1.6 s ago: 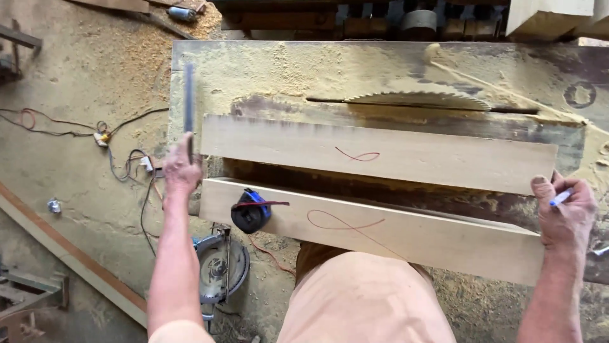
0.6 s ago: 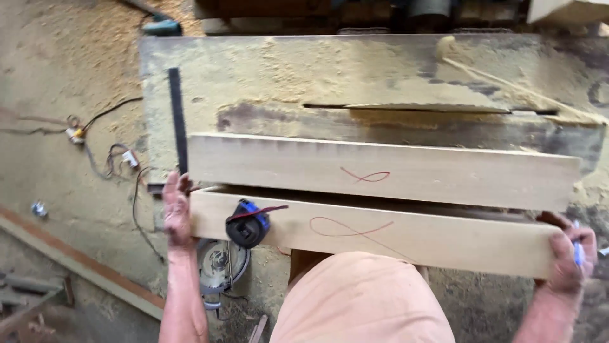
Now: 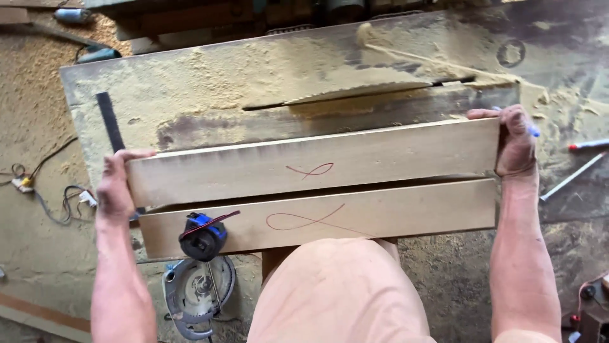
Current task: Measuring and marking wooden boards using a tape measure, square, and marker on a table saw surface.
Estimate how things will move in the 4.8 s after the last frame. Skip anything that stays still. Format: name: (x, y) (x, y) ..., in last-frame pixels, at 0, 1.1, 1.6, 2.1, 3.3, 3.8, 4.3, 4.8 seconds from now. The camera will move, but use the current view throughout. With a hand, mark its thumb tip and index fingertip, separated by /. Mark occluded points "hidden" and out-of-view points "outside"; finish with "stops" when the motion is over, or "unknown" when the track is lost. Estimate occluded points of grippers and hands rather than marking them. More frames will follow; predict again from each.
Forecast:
wooden board with small red loop mark: (319, 165) (303, 174) (336, 164) (331, 171) (307, 168) stops
wooden board with large red loop mark: (324, 217) (309, 216) (343, 213) (332, 219) stops
metal try square: (112, 131) (112, 131) (112, 131) (112, 131) hidden (537, 206) (558, 189) (552, 194)
blue and white pen: (528, 127) (509, 171) hidden hidden (525, 203) (517, 222) (513, 219) (509, 218)
left hand: (105, 155)/(147, 155) (135, 195)/(128, 195) (113, 218)/(127, 201) (128, 204)/(130, 182) (246, 307)/(248, 285) (469, 264)/(463, 241) (473, 233)/(483, 216) (468, 243)/(485, 228)
right hand: (512, 110)/(505, 126) (488, 160)/(500, 166) unknown

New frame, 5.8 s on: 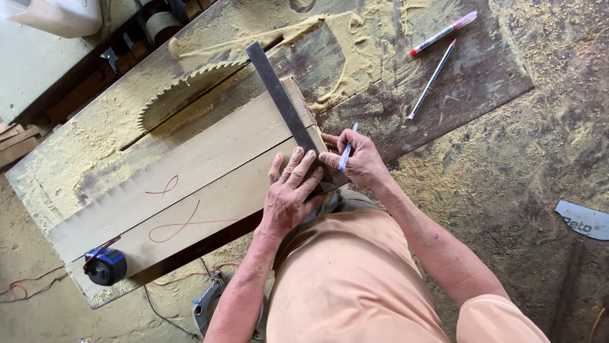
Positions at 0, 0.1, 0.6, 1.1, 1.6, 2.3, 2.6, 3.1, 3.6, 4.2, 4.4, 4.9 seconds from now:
metal try square: (288, 112) (288, 113) (292, 121) (291, 115) (291, 117) (292, 118) (292, 117) (291, 112) (289, 112) (289, 111) (290, 113) (285, 162)
blue and white pen: (347, 150) (347, 149) (332, 108) (304, 95) (298, 89) (304, 90) (301, 96) (331, 147) (338, 157) (327, 146) (361, 208) (381, 190)
left hand: (328, 192)/(325, 169) (327, 192)/(325, 169) (322, 196)/(318, 164) (320, 200)/(313, 156) (319, 205)/(309, 142) (319, 202)/(302, 124) (318, 201)/(302, 123) (316, 201)/(304, 134) (317, 199)/(303, 134) (316, 200)/(302, 133) (316, 200)/(302, 133) (300, 228)/(300, 218)
right hand: (318, 157)/(340, 154) (317, 156)/(340, 153) (314, 103)/(313, 97) (293, 93)/(290, 86) (292, 103)/(280, 83) (288, 86)/(284, 81) (288, 92)/(280, 83) (320, 147)/(310, 137) (320, 162)/(334, 173) (313, 145)/(304, 138) (347, 205)/(334, 194) (354, 196)/(354, 191)

